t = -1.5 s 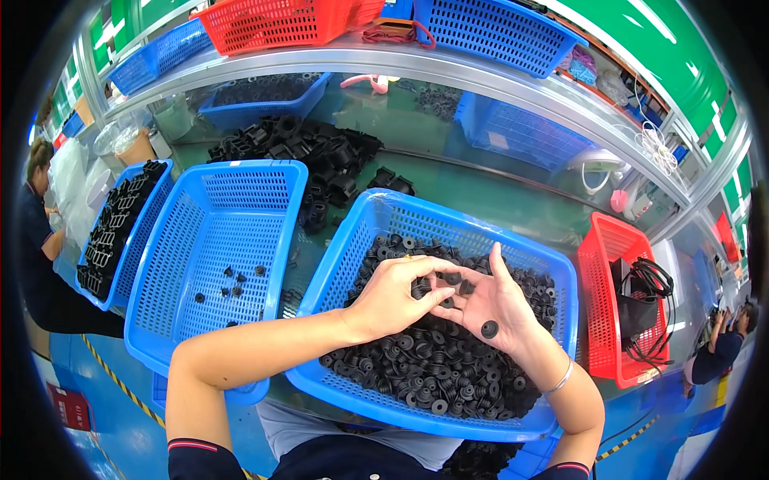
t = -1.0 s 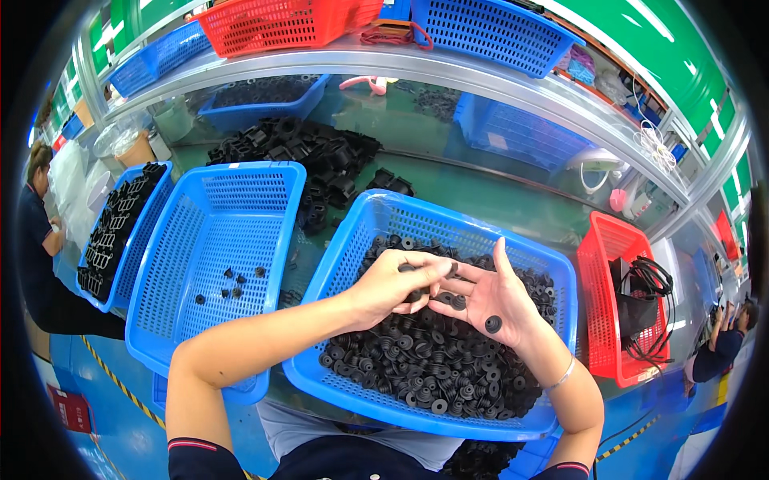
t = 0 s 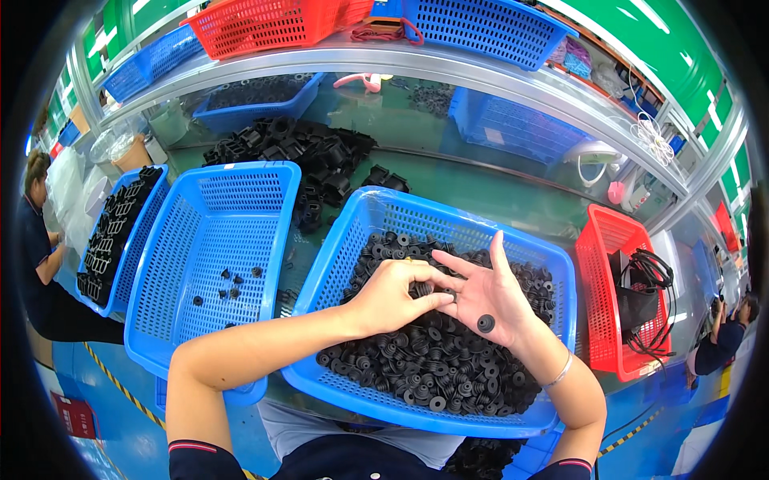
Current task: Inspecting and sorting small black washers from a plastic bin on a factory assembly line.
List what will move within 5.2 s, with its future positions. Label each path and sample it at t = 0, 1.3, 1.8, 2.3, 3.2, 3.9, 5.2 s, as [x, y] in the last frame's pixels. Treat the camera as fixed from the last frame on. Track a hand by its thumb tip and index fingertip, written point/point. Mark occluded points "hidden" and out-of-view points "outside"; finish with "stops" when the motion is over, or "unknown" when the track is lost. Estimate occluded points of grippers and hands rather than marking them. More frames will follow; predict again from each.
handful of black washers: [421, 289] [418, 283] [418, 285] [410, 275] [427, 305] [235, 279] hidden
single black washer: [485, 323] [500, 318] [491, 322] [487, 318] [467, 313] hidden hidden
left hand: [449, 298]/[452, 282] [444, 292]/[445, 277] [446, 298]/[451, 278] [425, 248]/[447, 261] [449, 318]/[450, 306] [250, 293]/[239, 266] [452, 275]/[460, 259]
right hand: [507, 231]/[434, 257] [535, 223]/[459, 233] [525, 228]/[455, 238] [518, 227]/[454, 243] [497, 228]/[434, 240] [400, 356]/[385, 302] [453, 289]/[447, 268]

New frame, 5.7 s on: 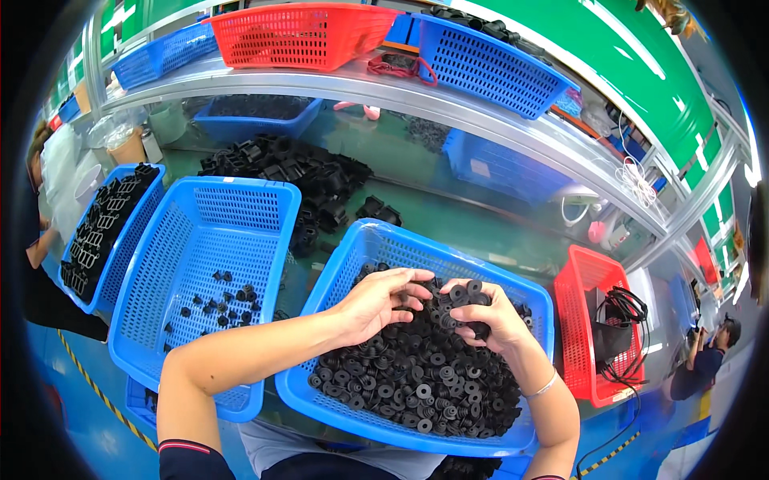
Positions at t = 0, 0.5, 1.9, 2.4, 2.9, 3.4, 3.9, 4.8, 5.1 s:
handful of black washers: [466, 302] [447, 333] [470, 306] [464, 314] [464, 312] [461, 314] [459, 310] [458, 315] [455, 325]
left hand: [416, 277]/[430, 277] [438, 318]/[436, 311] [421, 289]/[440, 286] [441, 333]/[452, 306] [435, 314]/[440, 305] [435, 300]/[430, 307] [417, 280]/[436, 285] [424, 282]/[428, 280] [440, 314]/[446, 292]
right hand: [454, 315]/[445, 292] [430, 342]/[422, 329] [460, 306]/[451, 286] [457, 305]/[443, 291] [457, 294]/[447, 285] [454, 296]/[440, 288] [465, 277]/[437, 291] [459, 280]/[425, 287] [455, 280]/[422, 300]

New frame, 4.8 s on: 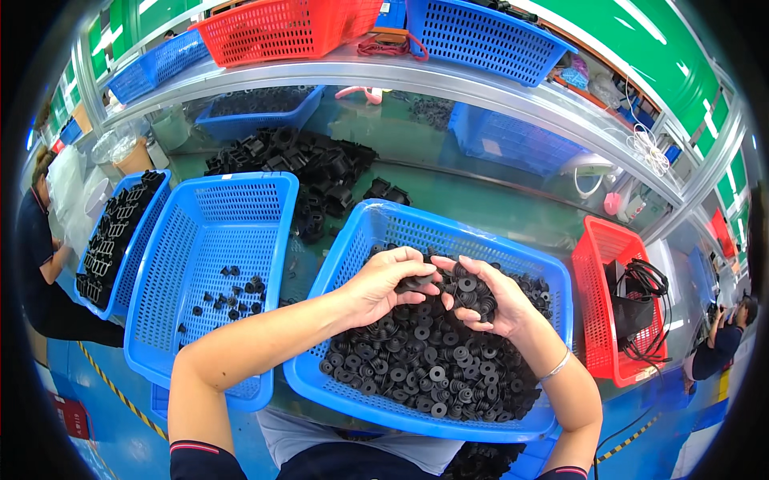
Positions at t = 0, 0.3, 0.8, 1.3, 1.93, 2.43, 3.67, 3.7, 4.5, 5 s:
handful of black washers: [470, 292] [467, 303] [462, 310] [467, 297] [471, 301] [472, 291] [475, 282] [475, 282] [469, 293] [464, 315]
small bunch of black washers: [415, 283] [413, 284] [416, 292] [409, 281] [423, 298] [414, 276] stops
left hand: [432, 259]/[437, 257] [450, 292]/[456, 268] [450, 305]/[457, 281] [430, 247]/[432, 264] [455, 316]/[463, 288] [426, 248]/[435, 266] [444, 284]/[439, 282] [445, 283]/[440, 280] [447, 281]/[447, 255] [443, 272]/[440, 274]
right hand: [468, 255]/[434, 265] [463, 255]/[432, 278] [459, 257]/[434, 297] [471, 249]/[429, 276] [471, 250]/[432, 284] [481, 242]/[433, 267] [477, 256]/[453, 237] [480, 253]/[454, 235] [467, 264]/[444, 248] [456, 268]/[424, 277]

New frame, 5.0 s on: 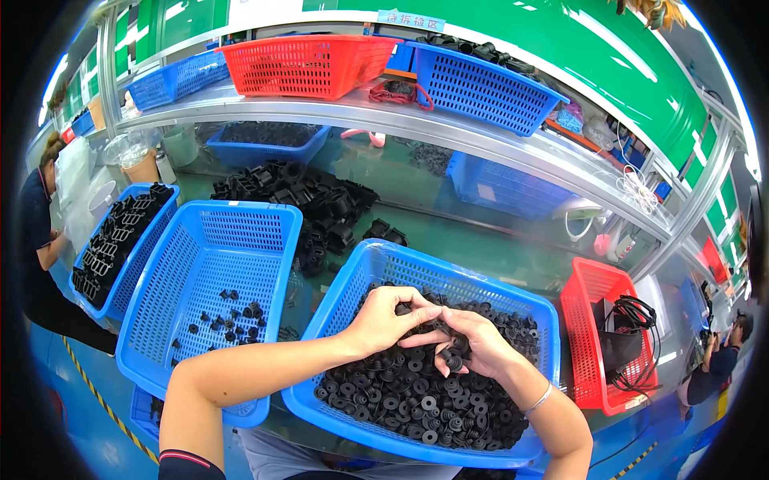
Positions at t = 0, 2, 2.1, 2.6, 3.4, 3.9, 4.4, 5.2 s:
handful of black washers: [455, 348] [460, 347] [460, 348] [457, 352] [463, 347] [465, 356] [461, 328] [433, 338]
small bunch of black washers: [404, 308] [409, 312] [410, 313] [403, 309] [206, 292] hidden hidden hidden
left hand: [436, 308]/[434, 310] [441, 321]/[439, 321] [442, 320]/[437, 323] [435, 307]/[431, 315] [233, 289]/[231, 300] outside [417, 298]/[444, 334] [419, 297]/[450, 319]
right hand: [448, 305]/[418, 313] [454, 300]/[421, 298] [453, 302]/[421, 299] [447, 303]/[420, 299] [451, 302]/[427, 296] [449, 308]/[423, 304] [459, 297]/[433, 294] [464, 307]/[456, 284]

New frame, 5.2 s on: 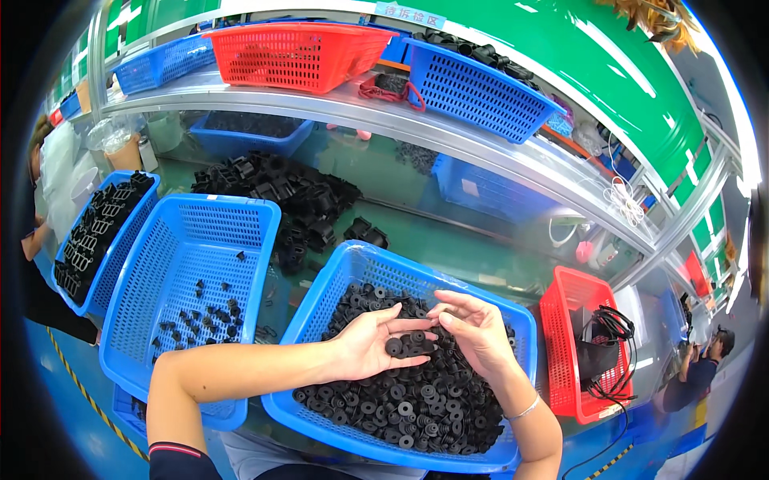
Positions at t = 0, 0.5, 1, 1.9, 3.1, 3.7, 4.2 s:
handful of black washers: [411, 344] [415, 337] [411, 338] [397, 338] hidden hidden hidden
handful of black washers: hidden hidden hidden hidden [413, 359] [405, 358] [440, 323]
left hand: [399, 303]/[429, 325] [398, 292]/[433, 315] [400, 290]/[435, 324] [415, 307]/[417, 331] unknown
right hand: [444, 318]/[437, 293] [436, 323]/[433, 302] [406, 352]/[404, 332] [416, 343]/[437, 307] [399, 375]/[403, 348] [396, 376]/[400, 353] [421, 331]/[425, 316]

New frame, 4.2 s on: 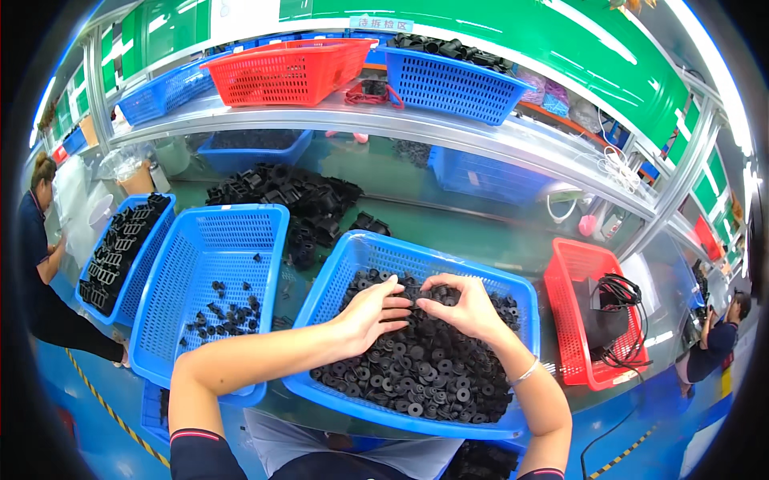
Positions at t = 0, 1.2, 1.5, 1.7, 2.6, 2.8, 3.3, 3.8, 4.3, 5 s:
handful of black washers: [441, 296] [454, 307] [455, 304] [458, 303] [458, 300] [456, 301] [445, 313] [452, 301] [439, 311] [409, 295]
left hand: [397, 279]/[408, 295] [411, 273]/[438, 283] [410, 270]/[437, 283] [419, 283]/[439, 283] [421, 276]/[417, 308] [420, 276]/[419, 306] [435, 296]/[432, 291] [436, 297]/[423, 296] [442, 323]/[430, 311] [434, 293]/[430, 296]
right hand: [424, 305]/[428, 292] [447, 276]/[428, 274] [452, 271]/[431, 270] [457, 265]/[434, 271] [457, 263]/[433, 274] [454, 265]/[432, 277] [437, 278]/[425, 297] [450, 269]/[429, 283] [440, 280]/[423, 289] [441, 283]/[433, 284]

